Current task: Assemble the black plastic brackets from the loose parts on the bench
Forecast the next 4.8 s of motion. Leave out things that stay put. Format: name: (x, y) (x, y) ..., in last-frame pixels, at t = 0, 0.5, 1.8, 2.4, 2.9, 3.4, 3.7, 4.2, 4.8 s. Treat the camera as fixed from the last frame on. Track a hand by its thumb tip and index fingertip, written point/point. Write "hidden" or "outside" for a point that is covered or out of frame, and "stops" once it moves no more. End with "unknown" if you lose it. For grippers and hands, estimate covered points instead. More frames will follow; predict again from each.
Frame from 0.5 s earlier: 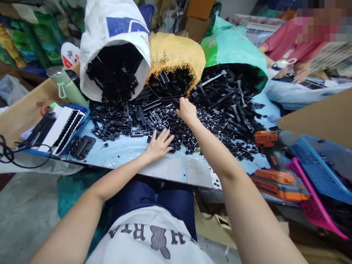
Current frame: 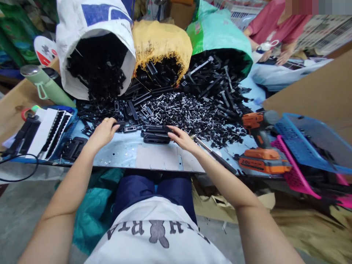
black plastic channel housing: (167, 130) (169, 150) (179, 153) (176, 151) (181, 151) (212, 153) (191, 167) outside (242, 127)
black slotted link: (115, 125) (157, 160) (166, 143) (169, 145) (170, 148) (138, 147) (180, 173) hidden hidden
left hand: (119, 128)/(118, 125) (155, 155)/(156, 151) (165, 148)/(167, 140) (168, 148)/(172, 139) (169, 153)/(167, 158) (136, 153)/(131, 157) (179, 174)/(171, 178) (148, 153)/(147, 143) (111, 132)/(110, 127)
right hand: (168, 134)/(166, 129) (168, 156)/(167, 145) (177, 146)/(171, 138) (172, 153)/(171, 138) (179, 149)/(177, 137) (201, 157)/(202, 151) (190, 182)/(185, 164) (322, 134)/outside (226, 129)/(239, 113)

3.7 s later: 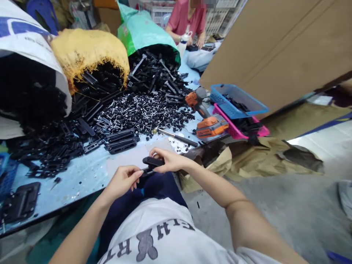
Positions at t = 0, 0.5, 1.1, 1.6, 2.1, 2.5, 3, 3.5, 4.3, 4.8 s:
black plastic channel housing: (153, 161) (249, 93) (178, 110) (120, 150) (118, 154) (139, 154) (133, 152) (138, 156) (128, 158) (129, 158)
black slotted link: hidden hidden (67, 153) (88, 150) (109, 152) (126, 152) (125, 150) (125, 156) hidden hidden
long black plastic arm: hidden hidden hidden hidden hidden hidden hidden hidden (149, 119) (149, 160)
left hand: (146, 173)/(142, 180) (113, 166)/(110, 156) (67, 162)/(64, 157) (73, 146)/(83, 144) (108, 149)/(109, 151) (128, 154)/(128, 151) (123, 154)/(122, 144) (127, 158)/(118, 149) (125, 143)/(130, 138) (139, 156)/(139, 147)
right hand: (156, 175)/(148, 161) (228, 97)/(249, 89) (168, 117)/(174, 100) (108, 147)/(112, 142) (115, 161)/(115, 149) (131, 144)/(129, 143) (133, 153)/(128, 140) (141, 129)/(139, 119) (147, 123)/(144, 118) (152, 165)/(152, 162)

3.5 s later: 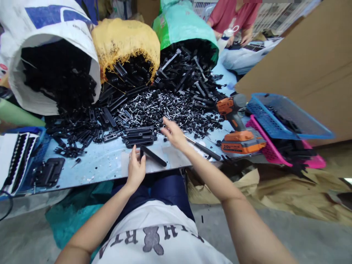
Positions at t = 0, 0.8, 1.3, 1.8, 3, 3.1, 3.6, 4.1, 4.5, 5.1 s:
black plastic channel housing: (154, 155) (145, 155) (144, 156) (139, 160) (146, 158) (146, 158) (146, 159) (150, 159) (164, 217) (143, 158)
black slotted link: (141, 153) hidden hidden hidden (137, 168) (137, 168) (138, 168) hidden hidden hidden
long black plastic arm: hidden (180, 122) (167, 164) (163, 162) (165, 165) (165, 165) (165, 165) (162, 165) (178, 225) (151, 160)
left hand: (143, 155)/(136, 144) (145, 140)/(149, 135) (155, 155)/(157, 146) (158, 166)/(155, 155) (132, 159)/(130, 158) (133, 160)/(131, 159) (133, 159)/(131, 154) (152, 169)/(152, 155) (147, 209)/(154, 202) (154, 167)/(149, 150)
right hand: (162, 128)/(162, 117) (173, 124)/(170, 118) (167, 168)/(167, 164) (163, 165)/(166, 160) (168, 141)/(165, 139) (166, 145)/(164, 142) (161, 156)/(160, 156) (163, 167)/(163, 153) (186, 213)/(175, 202) (140, 120)/(138, 112)

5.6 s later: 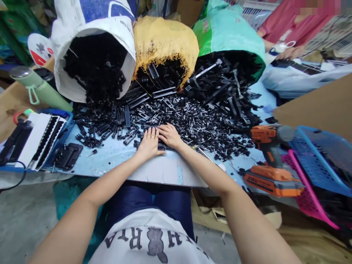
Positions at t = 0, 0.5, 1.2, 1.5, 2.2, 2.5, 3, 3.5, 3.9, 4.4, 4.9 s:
black plastic channel housing: hidden (156, 93) (157, 126) (172, 165) (176, 172) (173, 171) (172, 169) (167, 164) (163, 165) (162, 167) (152, 170)
black slotted link: hidden hidden hidden (151, 156) (163, 164) (167, 165) hidden hidden hidden hidden hidden
long black plastic arm: hidden hidden hidden hidden hidden hidden hidden hidden (227, 103) (215, 121) (186, 155)
left hand: (166, 153)/(157, 130) (163, 138)/(155, 121) (111, 114)/(109, 111) (144, 157)/(148, 151) (163, 168)/(166, 157) (166, 167)/(170, 157) (161, 169)/(170, 164) (157, 165)/(165, 160) (154, 166)/(161, 160) (154, 166)/(159, 160) (177, 155)/(178, 150)
right hand: (158, 136)/(156, 131) (161, 96)/(157, 87) (159, 126)/(156, 121) (173, 178)/(164, 178) (171, 169)/(167, 155) (171, 172)/(170, 156) (194, 106)/(194, 98) (194, 92)/(190, 92) (226, 112)/(235, 100) (213, 125)/(220, 122) (192, 168)/(179, 161)

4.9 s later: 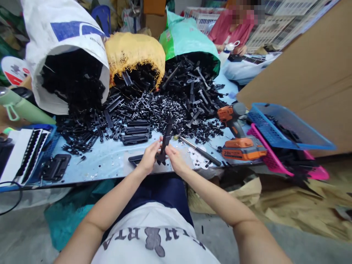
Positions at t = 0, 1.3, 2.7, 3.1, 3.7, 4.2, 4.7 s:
black plastic channel housing: (137, 158) (144, 156) (152, 155) (152, 155) (150, 155) stops
long black plastic arm: (166, 141) (166, 167) (171, 161) stops
left hand: (157, 141)/(160, 139) (154, 159)/(155, 151) (161, 135)/(163, 135) (133, 153)/(134, 151) (128, 158)/(136, 156) (134, 158)/(141, 153) (134, 157)/(140, 153)
right hand: (169, 148)/(160, 147) (169, 172)/(168, 163) (172, 140)/(171, 138) (173, 141)/(171, 140) (175, 147)/(171, 145) (170, 150)/(169, 149) (168, 152)/(166, 153)

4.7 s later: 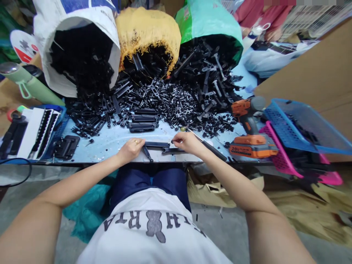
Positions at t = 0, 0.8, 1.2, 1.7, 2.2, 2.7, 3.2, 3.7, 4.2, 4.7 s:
black plastic channel housing: (156, 144) (155, 145) (155, 146) (154, 145) (154, 146) (154, 145) (169, 185) (153, 144) (139, 139) (144, 139)
long black plastic arm: (175, 151) (180, 151) (179, 151) (181, 149) (182, 150) (183, 150) (182, 189) (162, 142) hidden hidden
black plastic channel housing: (117, 105) (117, 105) (117, 105) (117, 105) (117, 105) (117, 105) (117, 105) (117, 105) (114, 102) (141, 112)
left hand: (141, 144)/(146, 141) (169, 154)/(165, 145) (169, 154)/(166, 146) (151, 156)/(146, 158) (152, 151)/(148, 155) (153, 150)/(149, 151) (162, 172)/(160, 172) (156, 154)/(154, 139) (131, 132)/(130, 128) (93, 110)/(91, 110)
right hand: (175, 143)/(173, 143) (170, 154)/(167, 146) (172, 154)/(168, 146) (149, 152)/(143, 144) (148, 147)/(142, 138) (156, 151)/(154, 137) (188, 175)/(184, 173) (150, 121)/(151, 119) (114, 106)/(116, 98) (138, 107)/(139, 109)

